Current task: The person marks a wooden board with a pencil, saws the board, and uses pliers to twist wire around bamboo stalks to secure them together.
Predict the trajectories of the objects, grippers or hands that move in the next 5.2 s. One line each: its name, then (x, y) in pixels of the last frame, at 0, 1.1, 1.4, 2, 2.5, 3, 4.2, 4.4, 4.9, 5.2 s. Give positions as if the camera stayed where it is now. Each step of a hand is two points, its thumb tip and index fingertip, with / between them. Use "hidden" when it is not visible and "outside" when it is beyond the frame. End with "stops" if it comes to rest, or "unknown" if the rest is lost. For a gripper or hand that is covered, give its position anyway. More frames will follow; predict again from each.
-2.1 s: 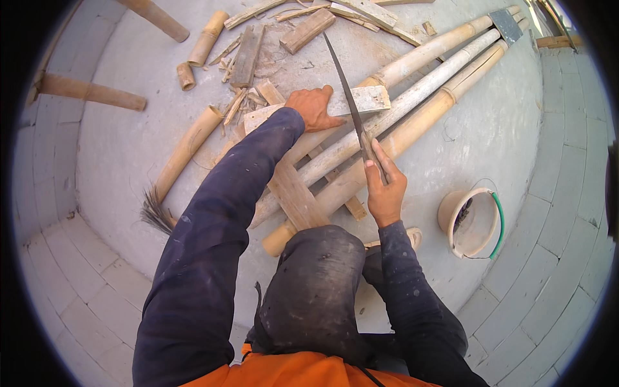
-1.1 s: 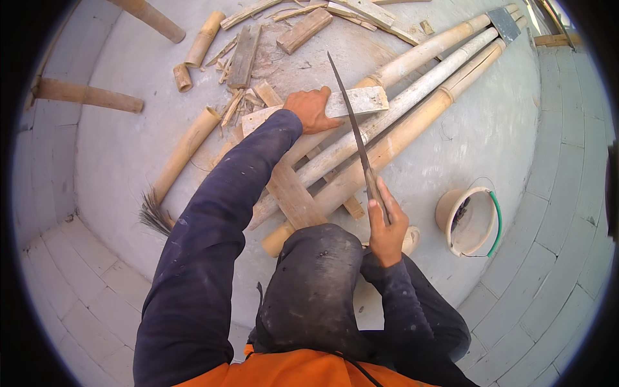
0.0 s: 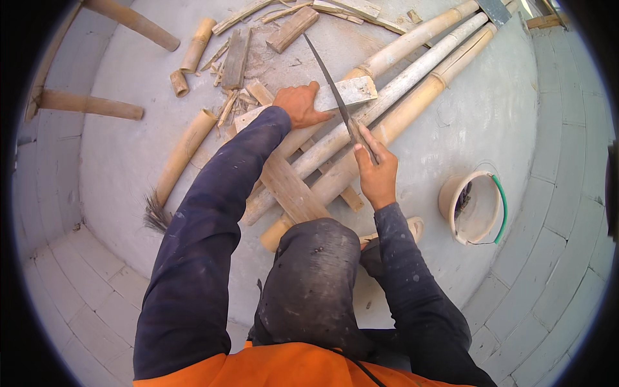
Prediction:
hand saw with wooden handle: (341, 104) (345, 153) (366, 116) (414, 55) outside (376, 133) (363, 139) (353, 140) (347, 139) (353, 150)
white-painted wooden board: (309, 104) (298, 106) (269, 76) (283, 198) (240, 201) (273, 200) (286, 191) stops
brown plank with a white paint spot on one side: (290, 188) (290, 188) (290, 188) (290, 188) (290, 188) (290, 188) (301, 112) (297, 118) stops
small white wood offcut: (358, 90) (346, 92) (368, 100) (365, 94) outside outside outside outside hidden hidden
left hand: (332, 118)/(311, 95) (317, 119)/(298, 93) (293, 87)/(269, 65) (302, 204)/(278, 174) (266, 200)/(233, 181) (274, 157)/(273, 158) (324, 123)/(305, 91) (327, 127)/(308, 95) (321, 125)/(302, 100) (322, 125)/(302, 103)
right hand: (358, 146)/(362, 128) (360, 212)/(367, 187) (386, 170)/(393, 147) (363, 111)/(378, 81) (324, 12)/outside (351, 185)/(357, 161) (371, 206)/(385, 170) (372, 211)/(382, 176) (374, 202)/(378, 177) (385, 215)/(388, 191)

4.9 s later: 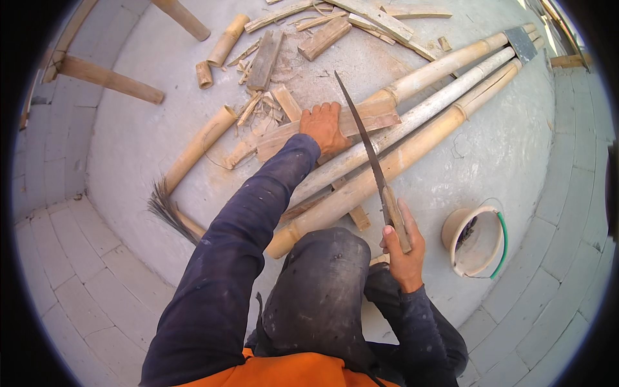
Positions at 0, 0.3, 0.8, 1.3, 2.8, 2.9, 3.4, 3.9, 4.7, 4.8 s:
hand saw with wooden handle: (374, 161) (378, 172) (362, 131) (363, 125) (373, 136) (367, 146) (373, 173) (363, 143) (362, 127) (362, 107)
brown plank with a white paint spot on one side: (331, 128) (329, 127) (329, 126) (326, 125) (340, 118) (335, 120) (321, 124) (325, 125) (331, 124) (339, 125)
right hand: (390, 227)/(397, 203) (398, 242)/(404, 218) (382, 191)/(390, 169) (382, 174)/(389, 156) (388, 192)/(393, 175) (386, 208)/(391, 188) (393, 234)/(397, 210) (382, 190)/(387, 170) (384, 169)/(387, 153) (379, 154)/(382, 140)

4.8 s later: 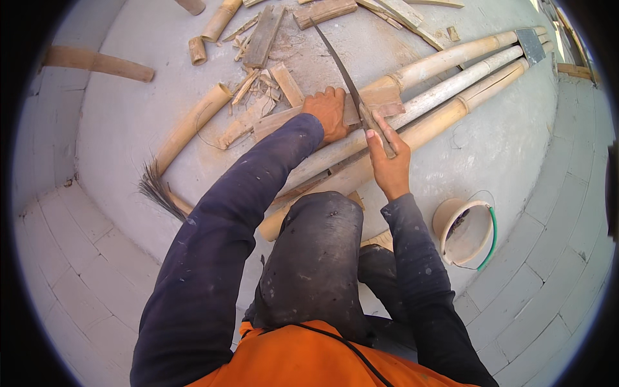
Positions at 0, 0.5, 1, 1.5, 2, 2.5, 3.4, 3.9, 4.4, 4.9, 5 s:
hand saw with wooden handle: (354, 94) (352, 132) (359, 168) (355, 130) (351, 96) (353, 118) (360, 164) (360, 131) (361, 111) (351, 114) (351, 102)
brown plank with a white paint spot on one side: (331, 113) (316, 117) (312, 116) (321, 113) (327, 110) (321, 115) (309, 118) (323, 116) stops
small brown wood offcut: (384, 102) (366, 102) (361, 101) (370, 98) (378, 94) (373, 100) (361, 97) (375, 98) (368, 85) (375, 101) (377, 101)
left hand: (342, 123)/(335, 100) (326, 125)/(318, 103) (322, 126)/(312, 102) (333, 124)/(321, 99) (343, 124)/(329, 97) (336, 127)/(323, 101) (323, 129)/(310, 103) (334, 128)/(325, 101) (341, 123)/(321, 101) (340, 128)/(326, 100) (341, 128)/(328, 102)
right hand: (370, 143)/(374, 127) (370, 192)/(377, 171) (374, 224)/(382, 201) (376, 185)/(383, 164) (364, 139)/(369, 121) (375, 167)/(380, 150) (378, 215)/(383, 193) (373, 177)/(380, 156) (380, 155)/(386, 139) (365, 157)/(371, 138) (366, 146)/(371, 129)

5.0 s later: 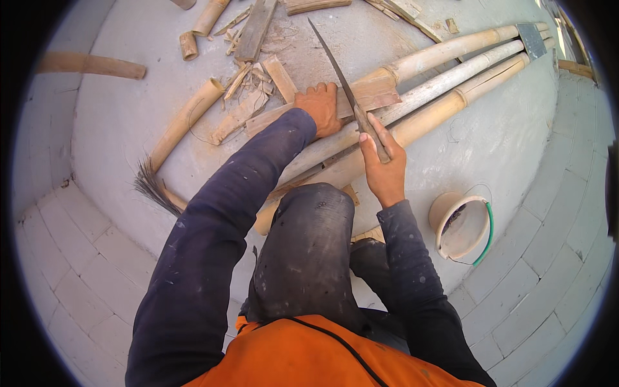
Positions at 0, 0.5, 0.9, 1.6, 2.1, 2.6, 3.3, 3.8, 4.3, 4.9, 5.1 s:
hand saw with wooden handle: (350, 95) (361, 157) (356, 148) (357, 107) (360, 154) (364, 153) (545, 120) (427, 206) (416, 190) stops
white-painted wooden board: (299, 178) (299, 178) (299, 178) (299, 178) (299, 178) (299, 178) (299, 178) (299, 178) (299, 178) (299, 178) (253, 229)
brown plank with a white paint spot on one side: (325, 106) (311, 109) (308, 106) (326, 108) (309, 108) (311, 107) (293, 111) (255, 87) (292, 174) (303, 161) (308, 160)
small brown wood offcut: (377, 93) (366, 91) (362, 89) (381, 94) (364, 90) (366, 88) (483, 56) stops
left hand: (339, 120)/(327, 93) (327, 120)/(313, 94) (324, 119)/(310, 93) (340, 118)/(329, 92) (325, 119)/(312, 94) (326, 120)/(315, 93) (336, 115)/(317, 89) (300, 96)/(303, 50) (314, 187)/(353, 180) (235, 212)/(229, 196) (257, 206)/(251, 190)
right hand: (364, 141)/(371, 123) (373, 208)/(380, 185) (374, 209)/(381, 186) (373, 152)/(381, 133) (379, 218)/(387, 195) (382, 204)/(387, 183) (538, 174)/(555, 160) (400, 247)/(419, 235) (370, 194)/(361, 175) (335, 182)/(338, 163) (342, 179)/(344, 165)

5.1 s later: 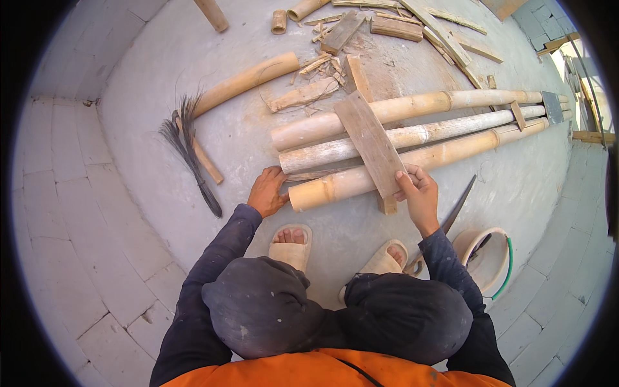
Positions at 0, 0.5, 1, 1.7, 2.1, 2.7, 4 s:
white-painted wooden board: (309, 175) (260, 191) (245, 235) (256, 227) stops
brown plank with a white paint spot on one side: (371, 145) (361, 145) (346, 148) (353, 147) stops
bundle of dark tie wires: (193, 164) (193, 164) (193, 164) (175, 177) (195, 163) (195, 143) (202, 159)
left hand: (289, 191)/(289, 173) (237, 213)/(235, 204) (241, 261)/(238, 256) (221, 206)/(206, 200) (202, 185)/(199, 186) (178, 162)/(177, 167) (217, 124)/(208, 107)
right hand: (398, 173)/(399, 165) (380, 177)/(391, 157) (360, 183)/(369, 160) (369, 184)/(375, 159) (368, 186)/(376, 160) (391, 271)/(395, 264) (558, 277)/(564, 247)

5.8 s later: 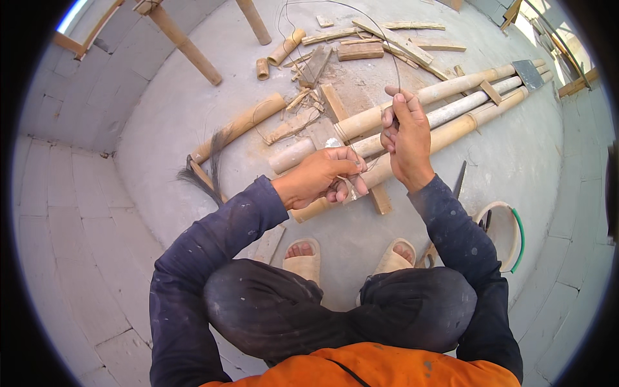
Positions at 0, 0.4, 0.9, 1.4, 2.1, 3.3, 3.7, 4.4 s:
thin strand of tie wire: (372, 39) (283, 135) (336, 126) (316, 169) (319, 179) (341, 219) (342, 225) (349, 218)
left hand: (358, 161)/(359, 168) (376, 196)/(374, 199) (292, 158)/(286, 137) (228, 129)/(213, 156) (246, 143)/(238, 172) (304, 219)/(303, 187) (289, 225)/(287, 215) (280, 220)/(285, 210)
right hand: (399, 96)/(385, 91) (346, 141)/(332, 144) (368, 148)/(362, 151) (369, 181)/(354, 196) (396, 167)/(398, 173) (400, 209)/(397, 219) (394, 233)/(392, 240) (406, 219)/(408, 228)

